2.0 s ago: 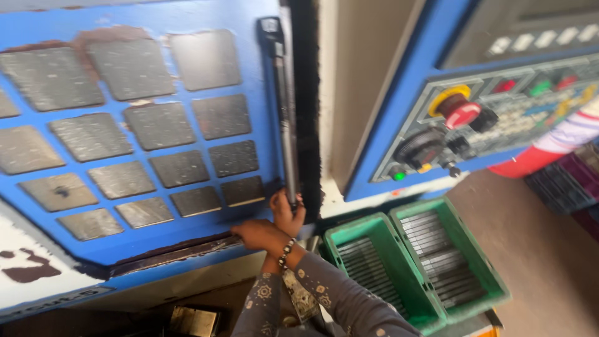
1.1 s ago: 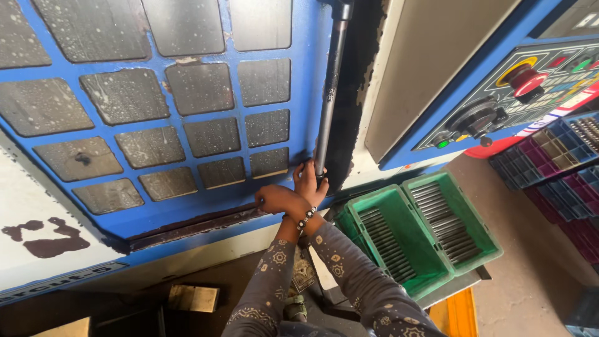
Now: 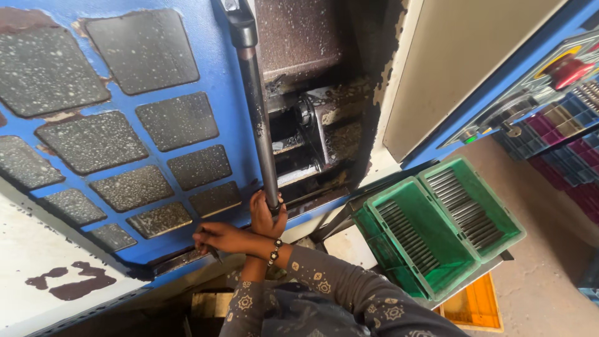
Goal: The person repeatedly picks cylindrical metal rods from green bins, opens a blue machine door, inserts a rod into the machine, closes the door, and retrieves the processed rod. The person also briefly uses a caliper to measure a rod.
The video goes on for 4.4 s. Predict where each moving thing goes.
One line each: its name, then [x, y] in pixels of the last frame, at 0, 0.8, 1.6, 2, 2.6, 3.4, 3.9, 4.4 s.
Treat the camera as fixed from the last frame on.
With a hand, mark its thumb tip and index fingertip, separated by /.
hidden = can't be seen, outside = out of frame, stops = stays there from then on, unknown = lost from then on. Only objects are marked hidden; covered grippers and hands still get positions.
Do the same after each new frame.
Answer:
blue sliding machine door with grid windows: [112, 140] [129, 145] [104, 161] [84, 195] [87, 197] [93, 200] [76, 206] [58, 216]
unmachined metal rod: [211, 249] [199, 250] [200, 242] [241, 202] [205, 158] [217, 145] [200, 151] [215, 148]
left hand: [282, 205]/[274, 193] [279, 209]/[273, 200] [237, 217]/[237, 215] [180, 232]/[177, 230] [159, 234]/[154, 233] [158, 234]/[154, 234] [158, 240]/[154, 238] [161, 245]/[155, 243]
right hand: [197, 236]/[198, 242] [196, 240]/[203, 251] [197, 251]/[188, 247] [235, 164]/[227, 166] [212, 135]/[199, 138] [223, 124]/[212, 139] [197, 134]/[194, 147] [200, 142]/[207, 144]

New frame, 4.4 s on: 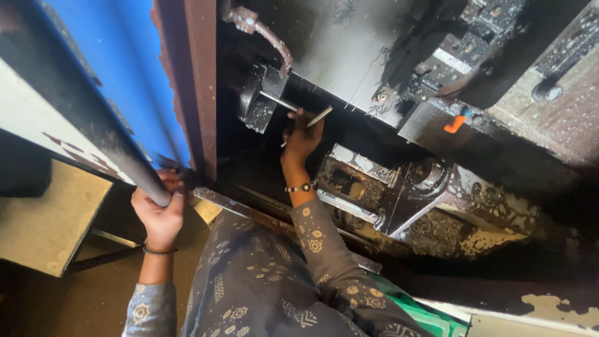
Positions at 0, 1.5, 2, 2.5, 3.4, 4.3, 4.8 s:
blue sliding machine door with grid windows: [112, 84] [176, 58] hidden hidden [307, 152] [325, 126] [325, 126]
shiny machined metal rod: [280, 102] [375, 329] outside outside outside outside outside
left hand: [179, 185]/[175, 180] [186, 173]/[178, 168] unknown
right hand: [300, 109]/[303, 115] [376, 307]/[365, 302] outside outside outside outside outside

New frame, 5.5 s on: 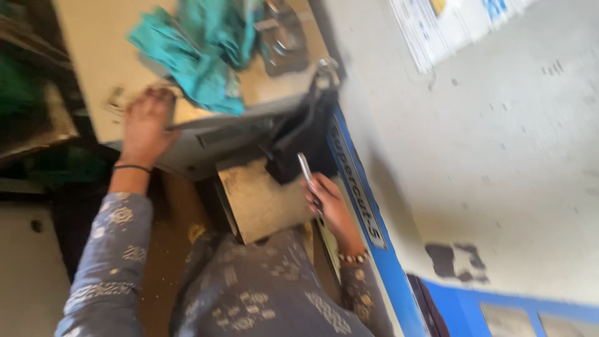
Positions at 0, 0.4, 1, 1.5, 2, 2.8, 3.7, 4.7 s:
shiny machined metal rod: [310, 183] [279, 163] [245, 160] [250, 183] [379, 164] [305, 23] [300, 12] [206, 126]
dark slotted snap gauge: [170, 98] [185, 142] [214, 155] [199, 161] [188, 167] [163, 93] stops
U-shaped steel snap gauge: [116, 103] [116, 103] [116, 103] [116, 103] [116, 103] [125, 105] [139, 140] [177, 130]
left hand: [179, 131]/[170, 92] [191, 151]/[188, 138] [231, 171]/[229, 151] [242, 194]/[250, 174] [179, 178]/[192, 166] [160, 134]/[124, 102] [136, 143]/[134, 137] [191, 145]/[180, 129]
right hand: [314, 184]/[306, 189] [290, 165]/[274, 177] [259, 159]/[247, 182] [274, 173]/[254, 207] [346, 167]/[343, 178] [296, 31]/[304, 13] [293, 29]/[299, 2] [225, 136]/[218, 147]

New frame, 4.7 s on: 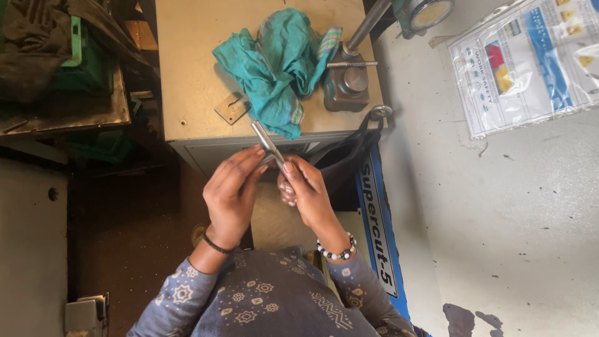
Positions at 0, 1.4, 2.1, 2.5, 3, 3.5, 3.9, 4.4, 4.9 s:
shiny machined metal rod: [271, 150] [308, 234] [282, 256] [282, 259] [275, 229] [282, 235] [292, 237] [307, 240] [306, 247]
U-shaped steel snap gauge: [266, 157] [267, 256] [272, 239] [263, 252] [264, 232] [273, 244] [268, 249] [260, 247] [256, 247]
left hand: [261, 167]/[259, 153] [263, 252]/[270, 237] [268, 201]/[284, 216] [261, 212]/[263, 232] [262, 196]/[262, 226] [282, 207]/[283, 233] [284, 208]/[287, 240] [285, 210]/[289, 240] [281, 212]/[291, 240]
right hand: [287, 163]/[276, 171] [317, 246]/[297, 242] [294, 259]/[297, 244] [287, 254]/[286, 236] [282, 239]/[278, 240] [298, 253]/[291, 254] [310, 243]/[294, 251] [321, 252]/[299, 263] [315, 261]/[291, 255]

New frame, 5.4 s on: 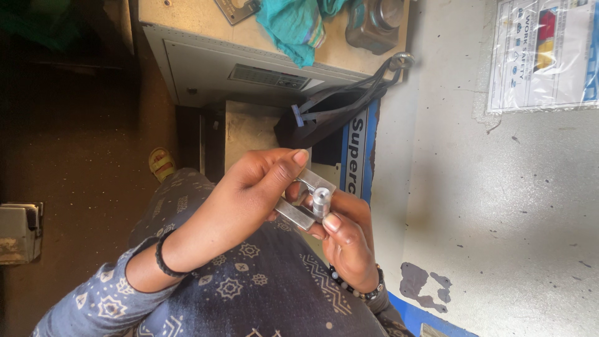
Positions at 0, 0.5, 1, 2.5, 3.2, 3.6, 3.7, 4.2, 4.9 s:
shiny machined metal rod: [321, 204] [325, 206] [326, 206] [288, 183] [278, 174] [227, 147] [218, 152] [214, 218] outside
U-shaped steel snap gauge: [303, 198] [308, 200] [310, 198] [274, 178] [268, 183] [242, 171] [232, 179] [229, 216] [191, 191]
left hand: [299, 156]/[294, 195] [302, 158]/[300, 196] [300, 160]/[299, 197] [262, 145]/[265, 181] [258, 144]/[255, 180] [214, 131]/[216, 161] [205, 129]/[203, 163] [219, 171]/[205, 196] [226, 186]/[221, 198]
right hand: [334, 220]/[303, 204] [338, 223]/[308, 207] [340, 222]/[317, 203] [303, 203]/[303, 192] [292, 192]/[289, 188] [237, 172]/[246, 162] [229, 172]/[230, 169] [215, 230]/[223, 226] [263, 323]/[273, 333]

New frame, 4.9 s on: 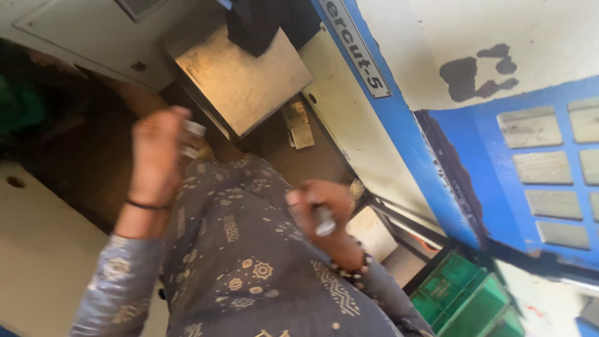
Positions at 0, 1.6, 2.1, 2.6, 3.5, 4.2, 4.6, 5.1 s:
U-shaped steel snap gauge: [192, 139] hidden hidden hidden outside outside outside hidden
right hand: [291, 193]/[307, 196] [423, 313]/[418, 310] [448, 302]/[443, 306] [121, 209]/[117, 198] outside outside outside outside

